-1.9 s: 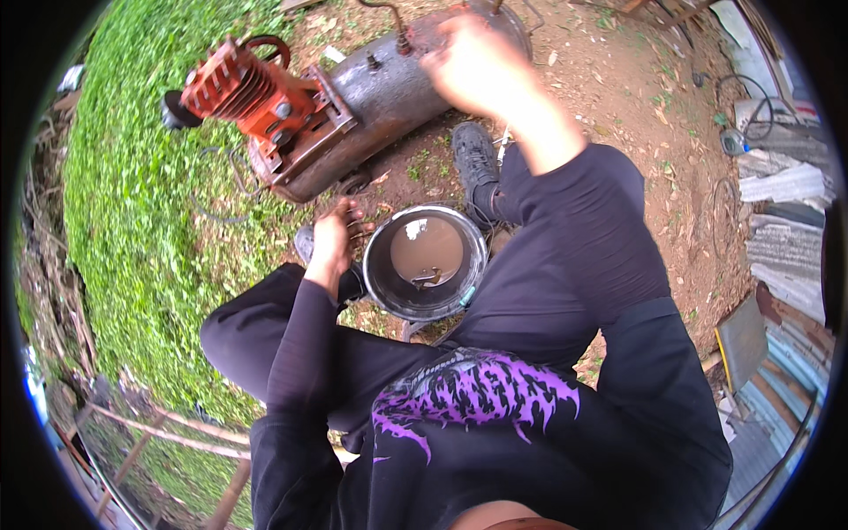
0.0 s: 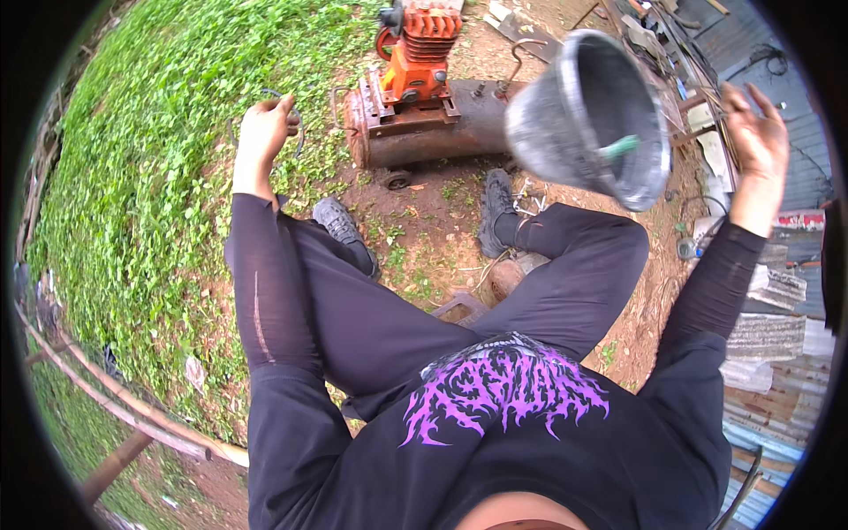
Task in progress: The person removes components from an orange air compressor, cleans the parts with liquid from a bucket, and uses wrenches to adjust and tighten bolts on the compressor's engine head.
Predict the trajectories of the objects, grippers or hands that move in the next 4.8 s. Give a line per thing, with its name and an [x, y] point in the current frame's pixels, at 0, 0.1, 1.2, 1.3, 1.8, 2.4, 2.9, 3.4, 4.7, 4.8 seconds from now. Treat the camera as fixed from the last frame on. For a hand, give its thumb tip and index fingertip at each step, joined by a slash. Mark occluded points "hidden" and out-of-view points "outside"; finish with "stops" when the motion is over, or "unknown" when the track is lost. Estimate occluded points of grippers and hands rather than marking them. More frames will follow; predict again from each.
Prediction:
black plastic bucket: [590, 122] [639, 119] [609, 289] [604, 286] [617, 277] [614, 250] stops
left hand: [291, 94]/[289, 103] [297, 83]/[295, 91] [330, 101]/[324, 105] [321, 101]/[315, 102] [291, 105]/[287, 98] [222, 130]/[222, 131] [188, 185]/[190, 191] [183, 181]/[184, 189] [203, 176]/[206, 184] [212, 174]/[214, 181]
right hand: [744, 86]/[732, 78] [782, 101]/[773, 90] [666, 283]/[662, 283] [657, 283]/[654, 284] [657, 286]/[662, 294] [529, 241]/[525, 244] [526, 240]/[528, 245] [536, 207]/[534, 197] [527, 210]/[529, 211] [531, 210]/[533, 211]

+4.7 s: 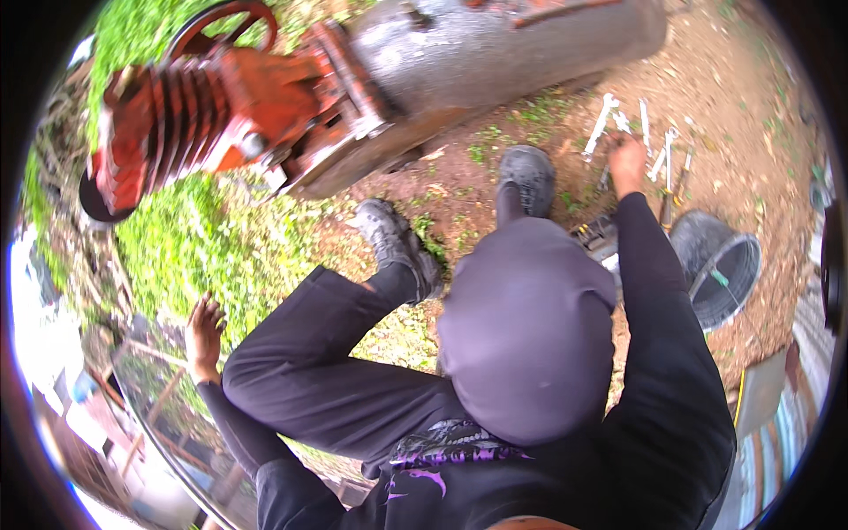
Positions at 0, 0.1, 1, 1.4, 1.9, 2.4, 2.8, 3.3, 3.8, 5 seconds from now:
orange compressor pump head: [212, 113] [212, 113] [212, 113] [212, 113] [212, 113] [212, 113] [212, 113] [212, 113] [212, 113] [183, 112]
left hand: [199, 302]/[207, 292] [201, 300]/[210, 290] [313, 157]/[330, 149] [278, 175]/[277, 164] [261, 157]/[240, 98] [251, 163]/[247, 121] [260, 171]/[259, 132] [266, 172]/[271, 135] [269, 172]/[272, 136] [151, 186]/[118, 128]
right hand: [613, 138]/[617, 136] [619, 136]/[624, 137] [418, 45]/[418, 28] [375, 112]/[380, 101] [335, 151]/[334, 142] [324, 140]/[332, 131] [315, 137]/[319, 131] [315, 144]/[316, 135] [316, 141]/[317, 142] [322, 156]/[324, 173]

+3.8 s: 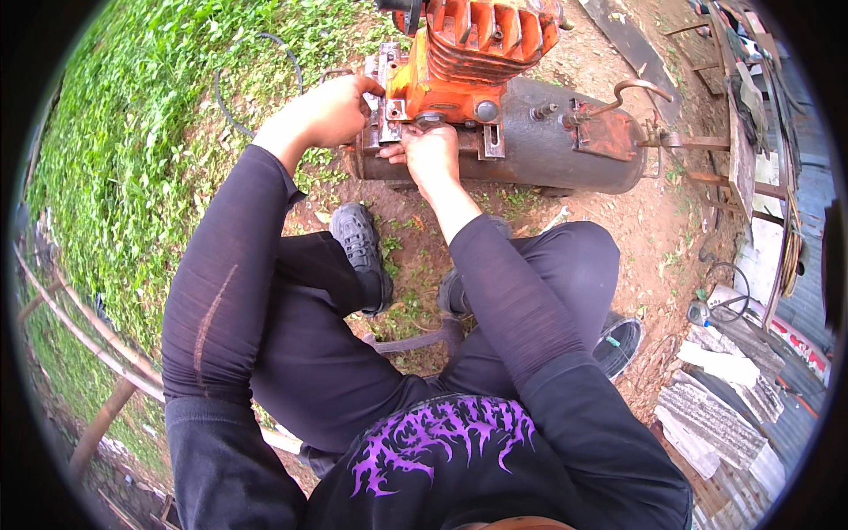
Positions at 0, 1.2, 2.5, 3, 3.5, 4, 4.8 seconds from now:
orange compressor pump head: [464, 60] [476, 30] [473, 40] [466, 52] stops
left hand: [359, 121]/[376, 96] [428, 42]/outside [455, 26]/outside [322, 71]/[332, 77] [367, 148]/[390, 156] [370, 148]/[390, 149] [360, 145]/[394, 146]
right hand: [400, 127]/[395, 128] [400, 142]/[394, 156] [404, 145]/[397, 143] [402, 141]/[395, 144] [403, 139]/[399, 151] stops

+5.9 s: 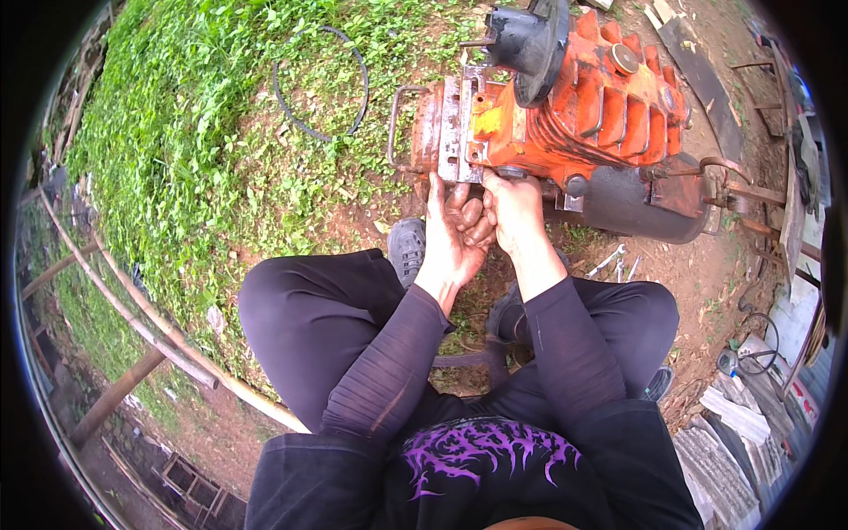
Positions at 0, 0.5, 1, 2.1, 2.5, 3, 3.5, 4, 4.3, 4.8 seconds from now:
left hand: [431, 174]/[471, 186] [433, 176]/[468, 191] [438, 171]/[466, 196] [437, 154]/[463, 183] [433, 155]/[469, 171] [436, 143]/[450, 176] [439, 130]/[445, 169] [429, 154]/[451, 174] [444, 158]/[445, 178] [433, 154]/[438, 178]
right hand: [483, 171]/[484, 183] [489, 172]/[489, 178] [504, 182]/[501, 178] [551, 228]/[561, 229] [554, 235]/[563, 216] [551, 240]/[558, 222] [547, 246]/[552, 225] [553, 245]/[557, 225] [555, 245]/[559, 226] [529, 272]/[523, 265]

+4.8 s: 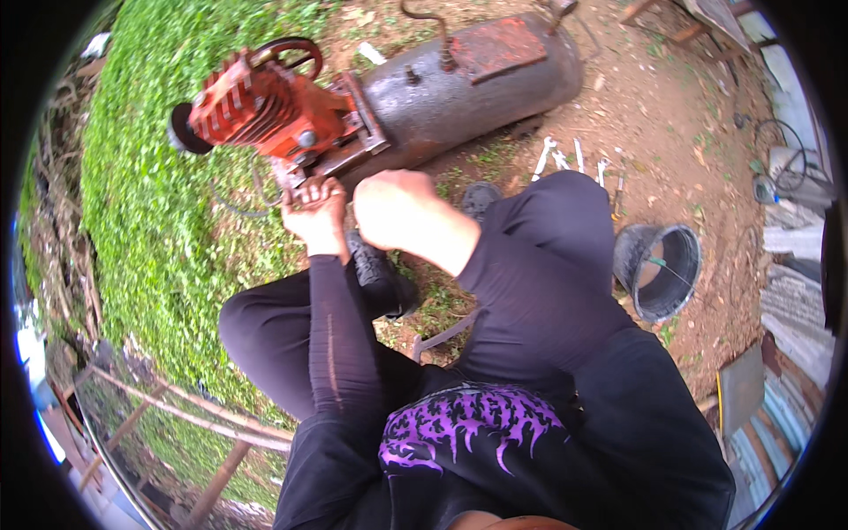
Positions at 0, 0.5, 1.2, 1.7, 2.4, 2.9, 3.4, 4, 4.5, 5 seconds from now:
left hand: [291, 182]/[299, 196] [282, 176]/[294, 182] [271, 170]/[287, 178] [270, 173]/[287, 179] [275, 175]/[293, 176] [270, 179]/[284, 189] [278, 196]/[296, 195] [291, 189]/[295, 183] [300, 185]/[306, 194] [311, 187]/[316, 184]
right hand: [372, 216]/[376, 214] [425, 267]/[422, 259] [649, 125]/[648, 118] [546, 213]/[550, 216] [539, 177]/[543, 174] [531, 169]/[532, 172] [533, 169]/[533, 169] [535, 167]/[537, 165] [549, 153]/[549, 148] [533, 67]/[531, 53]

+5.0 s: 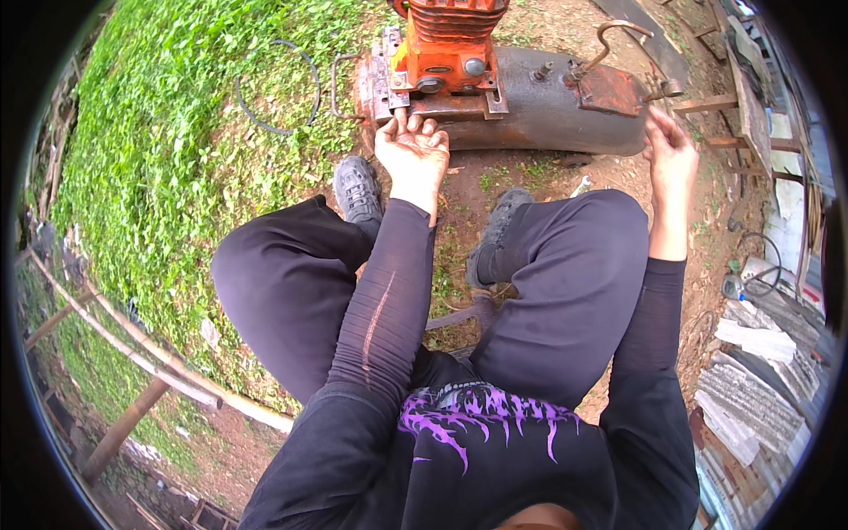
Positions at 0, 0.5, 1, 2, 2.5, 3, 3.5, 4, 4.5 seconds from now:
orange compressor pump head: [448, 40] [448, 40] [448, 40] [448, 40] [448, 40] [431, 30] stops
left hand: [392, 118]/[400, 117] [392, 108]/[384, 127] [379, 105]/[375, 115] [374, 94]/[382, 114] [384, 92]/[394, 99] [397, 94]/[405, 105] [413, 95]/[418, 107] stops
right hand: [649, 121]/[650, 110] [511, 233]/[510, 231] [473, 291]/[474, 287] [462, 297]/[463, 287] [499, 244]/[498, 233] outside outside outside outside

